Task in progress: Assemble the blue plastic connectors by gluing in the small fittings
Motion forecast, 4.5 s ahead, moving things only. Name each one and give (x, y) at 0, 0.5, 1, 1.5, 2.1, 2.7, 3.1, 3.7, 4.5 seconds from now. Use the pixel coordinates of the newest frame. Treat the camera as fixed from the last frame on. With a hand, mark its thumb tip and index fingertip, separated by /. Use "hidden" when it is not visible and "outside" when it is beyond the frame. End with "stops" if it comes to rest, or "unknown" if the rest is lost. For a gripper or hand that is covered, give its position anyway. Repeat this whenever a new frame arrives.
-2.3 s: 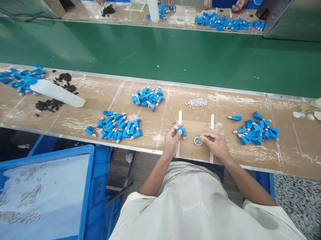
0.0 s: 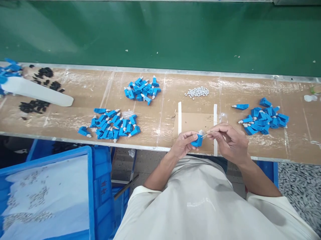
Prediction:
blue plastic connector with white tip: (198, 140) (194, 139) (187, 139) (187, 137) (187, 137) (189, 136) (188, 136) (189, 136) (186, 130)
thin wooden glue stick: (208, 134) (214, 129) (212, 128) hidden hidden hidden hidden hidden hidden
left hand: (198, 135)/(198, 138) (194, 135)/(195, 137) (190, 134)/(189, 135) (188, 132)/(187, 132) (186, 133)/(188, 133) (188, 131)/(189, 133) (188, 131)/(189, 133) (187, 131)/(189, 133) (186, 124)/(186, 126)
right hand: (212, 133)/(210, 134) (223, 127)/(221, 127) (210, 128)/(205, 126) (198, 101)/(198, 103) (199, 101)/(198, 105) (198, 99)/(195, 102) (203, 98)/(198, 100) (197, 99)/(197, 103) (198, 120)/(199, 121)

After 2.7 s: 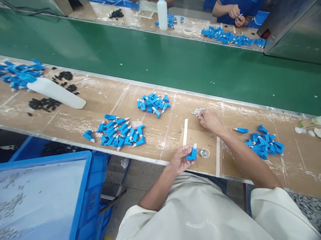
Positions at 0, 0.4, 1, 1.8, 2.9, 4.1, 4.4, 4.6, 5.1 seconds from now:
blue plastic connector with white tip: (193, 153) (192, 153) (193, 154) (192, 147) (198, 151) (200, 155) (199, 156) (201, 157) hidden
small white fitting: hidden hidden hidden (206, 140) (202, 147) hidden hidden hidden hidden
left hand: (193, 148)/(192, 150) (193, 149)/(192, 149) (193, 149)/(193, 150) (193, 142)/(192, 143) (199, 144)/(198, 148) (201, 149)/(198, 155) (202, 151)/(197, 155) (204, 153)/(199, 155) (160, 110)/(160, 108)
right hand: (201, 118)/(199, 121) (206, 118)/(202, 120) (201, 118)/(200, 122) (207, 141)/(206, 141) (205, 147)/(201, 150) (204, 154)/(198, 152) (204, 155)/(197, 151) (207, 156)/(199, 154) (214, 164)/(203, 156)

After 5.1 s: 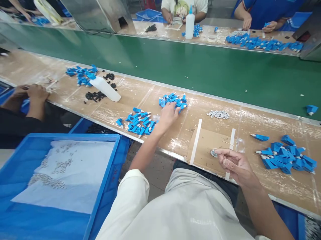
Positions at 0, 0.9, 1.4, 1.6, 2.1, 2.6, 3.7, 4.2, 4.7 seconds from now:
blue plastic connector with white tip: (311, 109) (311, 109) (280, 111) (265, 112) (232, 151) (201, 143) (210, 148) (218, 153) (217, 152)
thin wooden glue stick: hidden hidden hidden hidden hidden (221, 152) (226, 151) (228, 153) (223, 152)
left hand: (178, 109)/(178, 107) (193, 132)/(191, 129) (186, 142)/(187, 142) (204, 145)/(206, 141) (220, 149)/(218, 146) (195, 137)/(198, 141) (206, 146)/(204, 147) (214, 150)/(212, 154) (213, 150)/(211, 154)
right hand: (223, 160)/(214, 154) (290, 116)/(293, 119) unknown

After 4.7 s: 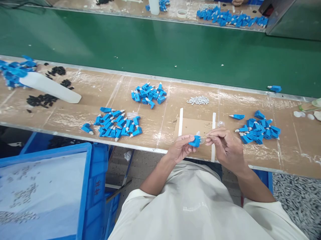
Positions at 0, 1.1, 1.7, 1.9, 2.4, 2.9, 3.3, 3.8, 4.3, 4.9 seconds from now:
blue plastic connector with white tip: (196, 141) (183, 137) (173, 132) (175, 133) (178, 134) (177, 134) (182, 136) (184, 137) (186, 137) (187, 136)
thin wooden glue stick: (205, 138) (206, 135) (204, 137) (210, 124) hidden hidden hidden hidden hidden hidden
small white fitting: hidden hidden hidden hidden hidden hidden (197, 123) (201, 128) (193, 136) (192, 135)
left hand: (196, 137)/(195, 141) (186, 135)/(187, 136) (175, 128)/(177, 130) (176, 130)/(178, 132) (179, 132)/(182, 132) (180, 130)/(181, 132) (183, 133)/(185, 134) (185, 134)/(188, 135) (185, 134)/(188, 134) (187, 136)/(192, 134)
right hand: (213, 136)/(209, 138) (210, 134)/(209, 136) (205, 137)/(201, 138) (209, 126)/(206, 124) (194, 103)/(193, 106) (191, 106)/(194, 109) (198, 123)/(199, 122) (203, 124)/(201, 127) (195, 135)/(194, 134) (193, 136)/(192, 138)

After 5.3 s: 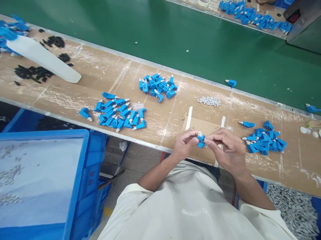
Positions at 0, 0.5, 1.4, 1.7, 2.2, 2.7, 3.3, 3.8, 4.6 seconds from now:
blue plastic connector with white tip: (201, 140) (200, 140) (207, 150) (208, 152) (207, 145) (153, 81) hidden hidden hidden
blue plastic connector with white tip: (231, 83) (231, 83) (231, 83) (231, 83) (231, 83) (231, 83) (214, 80) (214, 132) (204, 132)
left hand: (199, 139)/(202, 135) (200, 139)/(203, 137) (209, 148)/(211, 149) (209, 149)/(209, 153) (206, 139)/(204, 140) (156, 77)/(155, 77) (205, 102)/(203, 97) (201, 124)/(198, 124) (196, 127)/(194, 127)
right hand: (205, 140)/(203, 142) (202, 141)/(205, 141) (211, 149)/(207, 143) (216, 151)/(206, 143) (216, 145)/(207, 138) (212, 80)/(212, 79) (200, 100)/(197, 95) (213, 143)/(210, 137) (206, 138)/(203, 139)

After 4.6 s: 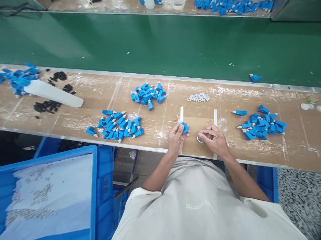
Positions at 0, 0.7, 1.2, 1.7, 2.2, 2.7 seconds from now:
blue plastic connector with white tip: (184, 128) (185, 130) (196, 138) (198, 141) stops
thin wooden glue stick: (202, 135) (206, 134) (210, 135) (207, 135) stops
left hand: (185, 124)/(185, 125) (184, 125)/(186, 125) (195, 132)/(199, 137) (198, 134)/(199, 142) stops
right hand: (198, 133)/(197, 134) (204, 134)/(205, 136) (218, 129)/(218, 130) (212, 134)/(212, 133) (210, 136)/(209, 135) (208, 135)/(207, 134)

